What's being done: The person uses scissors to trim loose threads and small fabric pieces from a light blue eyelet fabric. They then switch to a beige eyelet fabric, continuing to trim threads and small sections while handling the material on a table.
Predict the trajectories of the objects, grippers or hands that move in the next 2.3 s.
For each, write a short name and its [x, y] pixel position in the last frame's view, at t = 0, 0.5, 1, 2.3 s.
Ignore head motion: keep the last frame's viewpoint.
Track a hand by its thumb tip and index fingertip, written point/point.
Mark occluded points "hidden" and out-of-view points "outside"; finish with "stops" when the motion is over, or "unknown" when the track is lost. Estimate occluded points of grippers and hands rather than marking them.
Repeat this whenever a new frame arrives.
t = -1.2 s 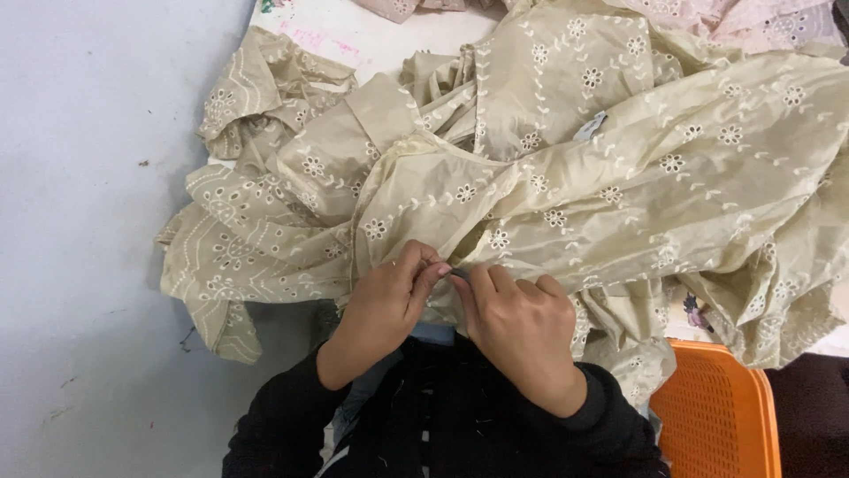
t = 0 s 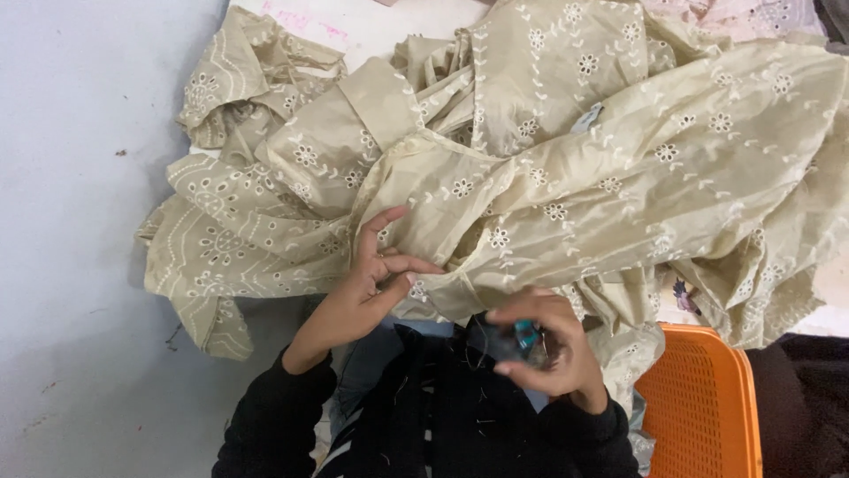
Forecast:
small thread scissors with teal handle: [525, 337] [477, 279] [472, 280] [503, 375]
left hand: [412, 277]/[438, 269] [412, 279]/[445, 273] [413, 278]/[443, 274] [430, 320]/[401, 350]
right hand: [495, 363]/[492, 327] [490, 279]/[487, 273] [487, 277]/[482, 273] [479, 334]/[494, 324]

